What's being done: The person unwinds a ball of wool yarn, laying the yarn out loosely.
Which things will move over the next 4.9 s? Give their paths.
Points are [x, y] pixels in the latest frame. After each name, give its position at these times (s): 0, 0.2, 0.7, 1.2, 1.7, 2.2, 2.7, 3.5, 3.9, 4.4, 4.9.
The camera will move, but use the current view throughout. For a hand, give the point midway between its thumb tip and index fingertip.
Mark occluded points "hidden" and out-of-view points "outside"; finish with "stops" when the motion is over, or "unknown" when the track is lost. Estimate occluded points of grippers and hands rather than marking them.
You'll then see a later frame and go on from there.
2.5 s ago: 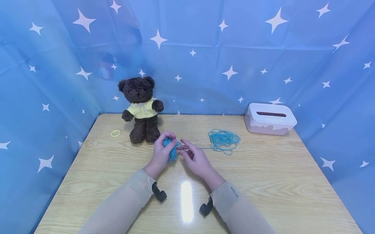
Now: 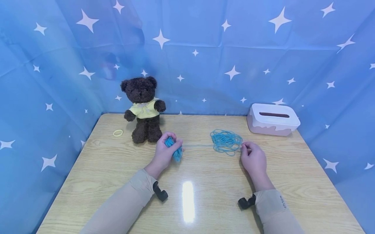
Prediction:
right hand: [248, 145] [246, 147] [236, 147] [228, 146] [199, 146] [185, 158] [191, 154] [206, 147] [218, 145] [225, 144] [229, 144]

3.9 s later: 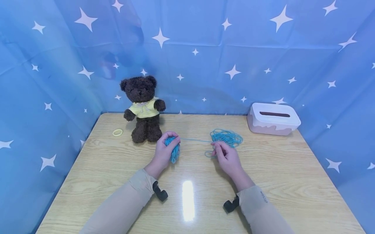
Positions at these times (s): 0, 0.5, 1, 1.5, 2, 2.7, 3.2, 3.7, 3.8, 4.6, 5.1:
right hand: [218, 145] [225, 144] [229, 144] [231, 146] [232, 147] [200, 147] [194, 144] [192, 149] [194, 149] [216, 146] [229, 146]

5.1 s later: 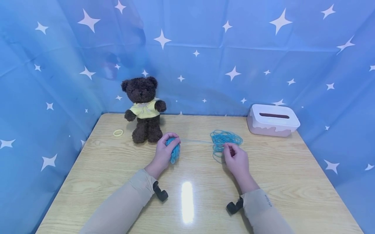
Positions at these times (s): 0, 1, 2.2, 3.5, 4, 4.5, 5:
right hand: [229, 147] [230, 146] [195, 147] [197, 144] [205, 145] [226, 144] [235, 146]

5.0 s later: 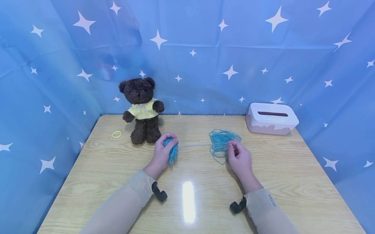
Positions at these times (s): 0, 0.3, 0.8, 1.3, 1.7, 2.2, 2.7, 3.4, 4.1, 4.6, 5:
right hand: [234, 145] [229, 147] [228, 146] [203, 148] [190, 151] [192, 153] [206, 148] [226, 144] [236, 143] [226, 144] [210, 148]

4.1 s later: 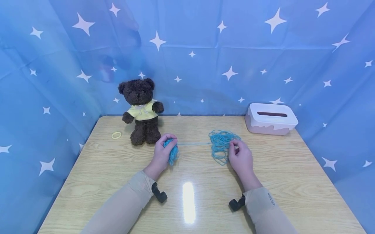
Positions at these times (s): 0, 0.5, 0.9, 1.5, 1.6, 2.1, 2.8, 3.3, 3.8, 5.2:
right hand: [235, 144] [225, 145] [209, 149] [202, 150] [199, 149] [187, 148] [213, 144] [235, 143] [242, 146] [201, 147]

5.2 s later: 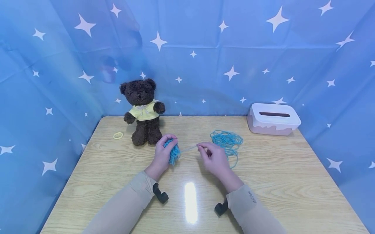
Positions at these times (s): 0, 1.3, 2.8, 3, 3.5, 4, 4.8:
right hand: [203, 147] [245, 146] [209, 147] [223, 142] [247, 140] [241, 142] [187, 148]

